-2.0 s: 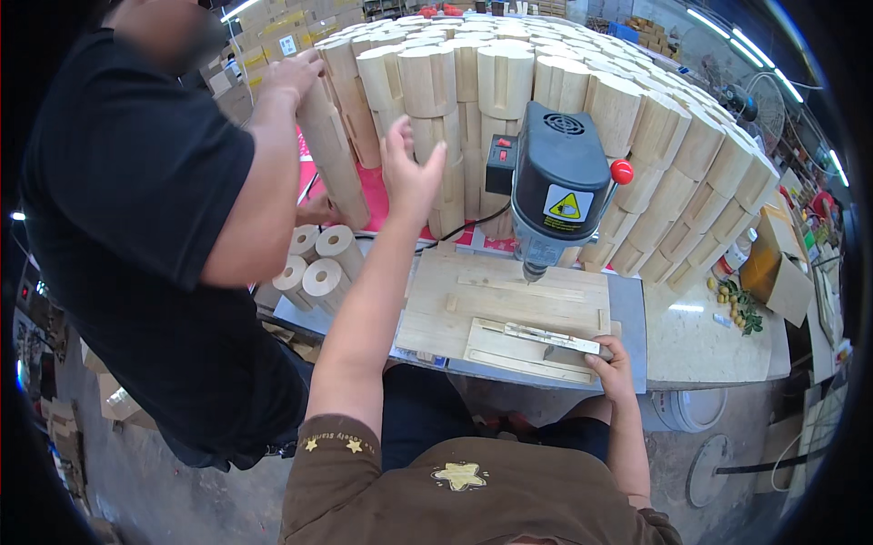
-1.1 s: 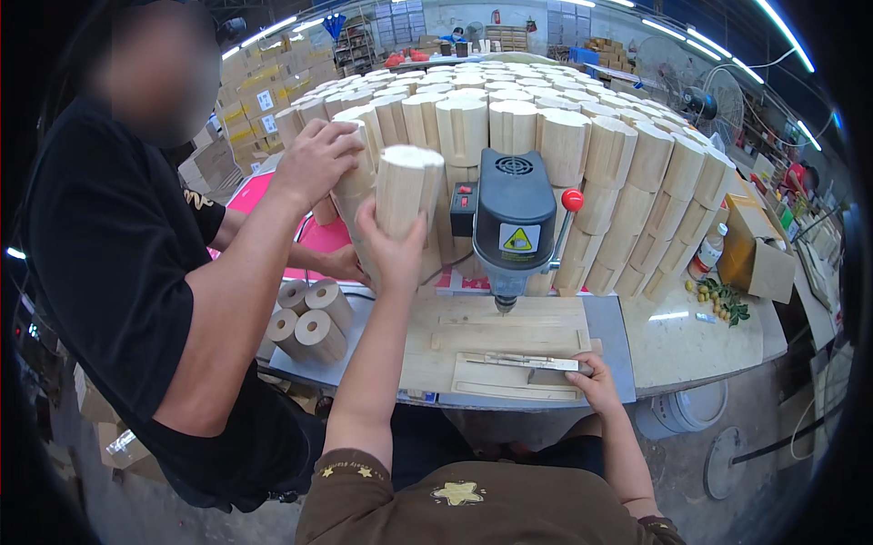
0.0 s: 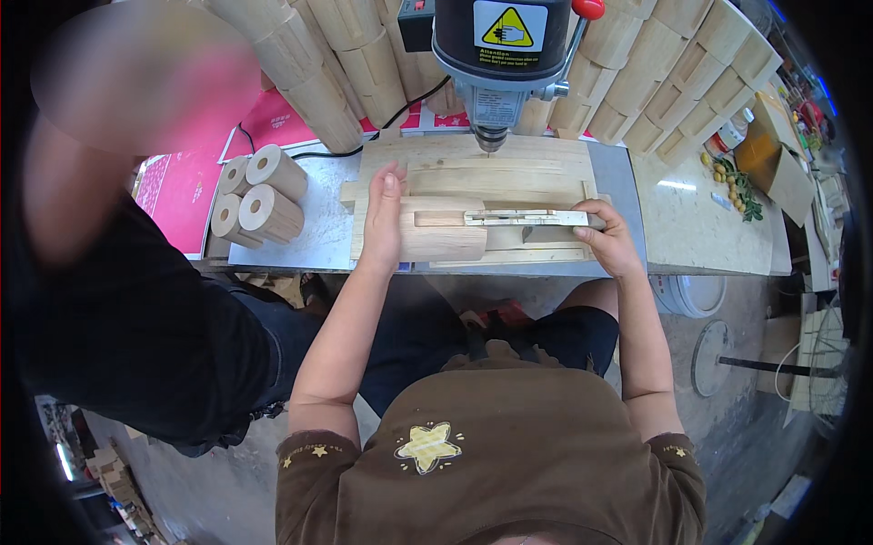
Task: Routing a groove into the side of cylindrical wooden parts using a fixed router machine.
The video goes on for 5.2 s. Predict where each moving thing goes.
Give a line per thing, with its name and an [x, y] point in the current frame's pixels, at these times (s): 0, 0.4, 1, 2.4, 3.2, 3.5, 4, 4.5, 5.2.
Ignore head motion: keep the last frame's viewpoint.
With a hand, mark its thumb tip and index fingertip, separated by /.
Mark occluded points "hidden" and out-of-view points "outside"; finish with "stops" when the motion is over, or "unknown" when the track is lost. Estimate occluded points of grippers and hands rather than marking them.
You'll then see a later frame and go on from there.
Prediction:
grooved wooden cylinder: [442, 229] [469, 237] [489, 196] [464, 173] [497, 177] [492, 175] [494, 179] [491, 182] [388, 240]
wooden jig with guide bar: [527, 233] [517, 238] [532, 199] [507, 179] [537, 184] [531, 182] [531, 184] [532, 183] [540, 256]
drill press lever with red knob: [587, 7] [587, 7] [587, 7] [593, 164] [588, 5] [611, 61] [557, 180] [579, 13] [594, 9]
left hand: [388, 174]/[397, 162] [419, 188]/[431, 169] [470, 239]/[447, 202] [441, 214]/[429, 194] [469, 215]/[458, 189] [469, 213]/[460, 188] [468, 215]/[460, 186] [472, 213]/[462, 190] [378, 231]/[373, 235]
right hand: [573, 231]/[574, 212] [551, 239]/[553, 220] [565, 203]/[570, 186] [574, 149]/[577, 142] outside/[578, 12] [582, 43]/[586, 54] [548, 175]/[553, 163] [559, 2]/[562, 11] [599, 249]/[599, 231]

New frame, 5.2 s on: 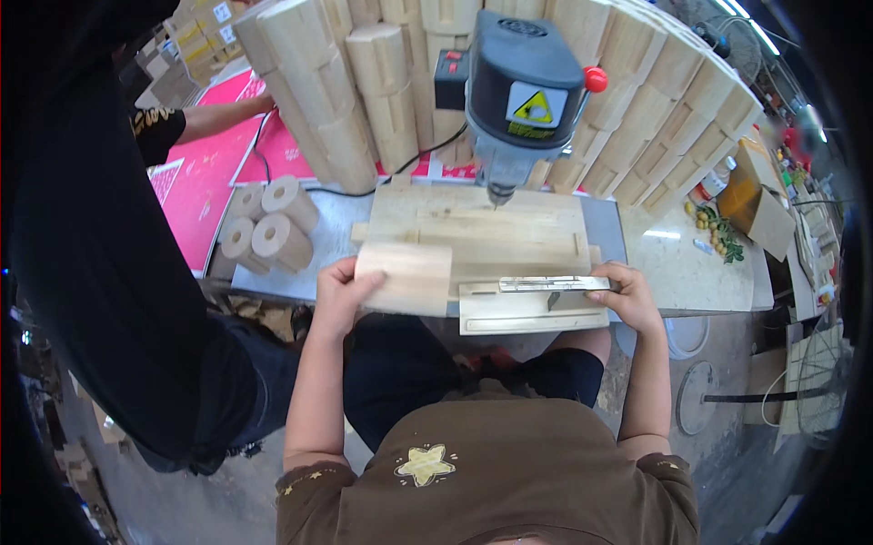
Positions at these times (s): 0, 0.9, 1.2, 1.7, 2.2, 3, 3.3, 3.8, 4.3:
grooved wooden cylinder: [405, 279] [488, 249] [472, 227] [471, 227] [470, 229] [496, 230] stops
wooden jig with guide bar: [535, 301] [525, 256] [509, 232] [508, 233] [507, 233] [531, 234] stops
drill press lever with red knob: [595, 80] [595, 80] [595, 80] [593, 74] [589, 226] [588, 69] [603, 180] [566, 237] [591, 77]
left hand: [391, 272]/[385, 275] [466, 272]/[449, 246] [454, 264]/[438, 227] [449, 261]/[440, 232] [449, 261]/[439, 234] [475, 261]/[465, 228] stops
right hand: [588, 294]/[588, 278] [554, 256]/[557, 239] [535, 232]/[540, 211] [598, 77]/[590, 74] [568, 214]/[567, 211] [577, 57]/[579, 74] [588, 165]/[589, 171] [557, 225]/[559, 212] [586, 87]/[576, 96]

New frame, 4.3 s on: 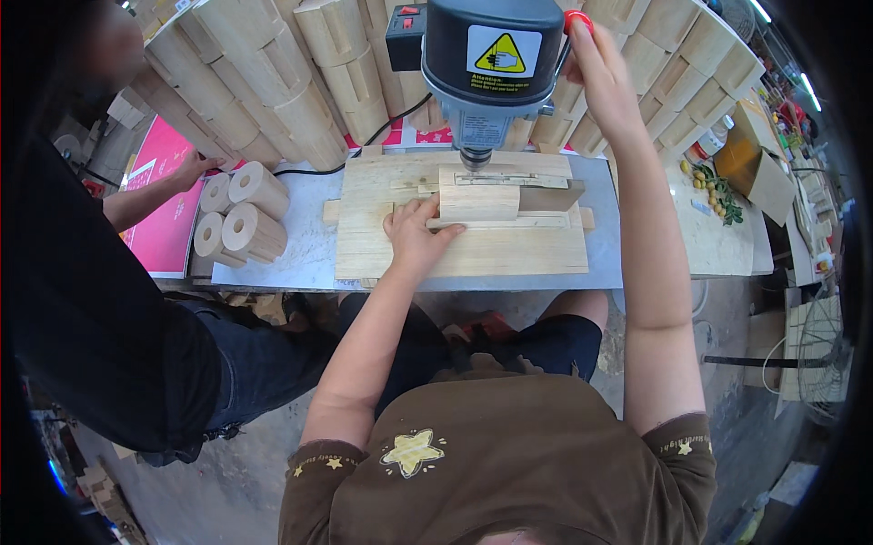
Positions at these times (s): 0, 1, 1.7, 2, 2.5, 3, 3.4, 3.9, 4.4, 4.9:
grooved wooden cylinder: [479, 195] [399, 263] [418, 262] [421, 263] [422, 265] [470, 260] [464, 223] [451, 196] stops
wooden jig with guide bar: [517, 199] [500, 275] [521, 268] [526, 266] [530, 268] [522, 267] [504, 228] [490, 198] stops
drill press lever with red knob: [577, 25] [584, 26] [584, 26] [584, 26] [584, 26] [584, 26] [584, 26] [584, 26] [584, 22] [561, 208]
left hand: [459, 230]/[443, 199] [365, 242]/[369, 260] [389, 246]/[389, 265] [392, 250]/[390, 265] [393, 250]/[391, 266] [404, 234]/[434, 253] [420, 234]/[418, 224] [429, 235]/[418, 204] stops
right hand: [572, 35]/[561, 46] [557, 270]/[559, 246] [581, 267]/[579, 244] [585, 272]/[586, 249] [586, 274]/[587, 250] [551, 273]/[551, 248] [530, 230]/[531, 207] [517, 194]/[519, 169] [562, 6]/[573, 31] [538, 191]/[539, 180]

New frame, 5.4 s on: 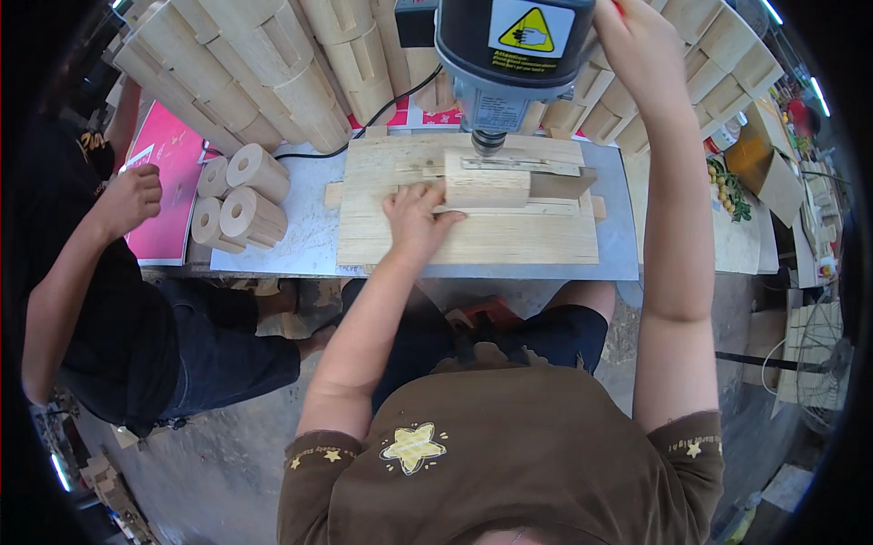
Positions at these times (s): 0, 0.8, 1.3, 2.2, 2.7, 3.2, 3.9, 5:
grooved wooden cylinder: [487, 180] [488, 178] [489, 178] [322, 220] [176, 181] [197, 158] stops
grooved wooden cylinder: hidden hidden hidden hidden outside outside outside [277, 98]
wooden jig with guide bar: [528, 184] [527, 184] [529, 184] [513, 279] [515, 284] [516, 292] [525, 288] [512, 235]
drill press lever with red knob: [615, 11] [561, 186] [603, 23] [605, 8] stops
left hand: [456, 216]/[443, 192] [463, 216]/[452, 187] [464, 216]/[450, 182] [299, 221]/[294, 215] [186, 174]/[162, 179] [202, 152]/[181, 145] outside/[208, 13] [244, 106]/[226, 84]
right hand: [597, 2]/[602, 9] [547, 178]/[551, 167] outside/[593, 1] [578, 258]/[577, 238] [575, 263]/[580, 247] [569, 280]/[573, 264] [585, 287]/[592, 269] [589, 245]/[595, 225]

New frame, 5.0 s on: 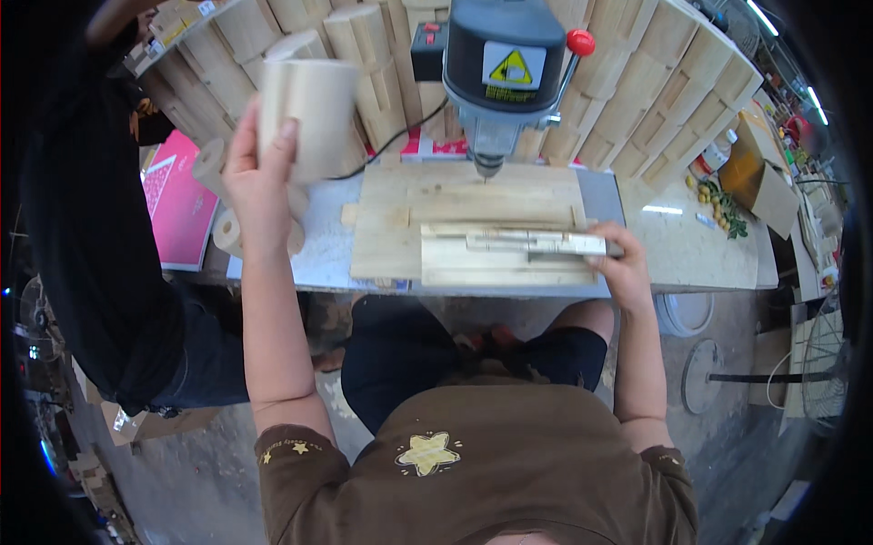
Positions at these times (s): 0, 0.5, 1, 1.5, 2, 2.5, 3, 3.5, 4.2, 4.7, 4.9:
grooved wooden cylinder: [308, 120] [419, 264] [423, 264] [434, 274] [465, 257] [480, 210] [466, 206] [465, 206] [463, 208] [491, 205] [490, 207]
wooden jig with guide bar: [511, 253] [511, 266] [515, 266] [516, 270] [507, 260] [518, 214] [503, 210] [503, 211] [501, 211] [527, 209] [526, 211]
drill press lever with red knob: [581, 42] [581, 42] [581, 42] [581, 42] [581, 42] [581, 42] [581, 42] [609, 103] [591, 175] [607, 86] [587, 188]
left hand: [283, 123]/[265, 103] [418, 257]/[420, 233] [425, 258]/[428, 235] [432, 269]/[437, 247] [418, 233]/[407, 217] [463, 260]/[440, 213] [443, 241]/[433, 206] [442, 242]/[431, 207] [441, 242]/[433, 214] [466, 240]/[458, 205] [467, 242]/[456, 207]
right hand: [582, 261]/[587, 242] [563, 255]/[563, 236] [565, 253]/[565, 237] [564, 256]/[564, 240] [546, 261]/[549, 241] [559, 221]/[566, 201] [573, 154]/[572, 136] [581, 84]/[587, 94] [566, 159]/[570, 149] [581, 67]/[587, 77] [568, 174]/[569, 171]

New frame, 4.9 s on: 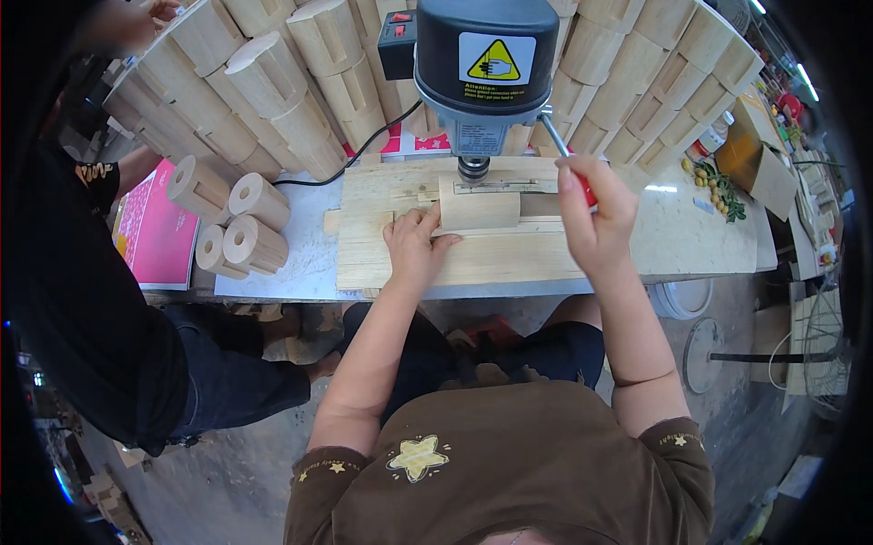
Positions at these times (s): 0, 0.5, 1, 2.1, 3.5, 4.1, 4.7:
grooved wooden cylinder: [479, 202] [479, 199] [482, 201] [400, 274] [453, 201] stops
wooden jig with guide bar: [517, 204] [517, 201] [520, 204] [512, 274] [493, 202] stops
drill press lever with red knob: [585, 188] [590, 169] [575, 28] [575, 28] [575, 28] [573, 20] [550, 205]
left hand: [456, 240]/[443, 204] [455, 236]/[443, 201] [459, 233]/[449, 205] [367, 257]/[367, 271] [440, 244]/[420, 209] [432, 241]/[416, 210] [433, 243]/[417, 211]
right hand: [562, 172]/[563, 168] [557, 143]/[567, 137] [550, 133]/[548, 128] [583, 279]/[586, 259] [525, 200]/[530, 177] outside/[567, 17] [532, 197]/[536, 185]

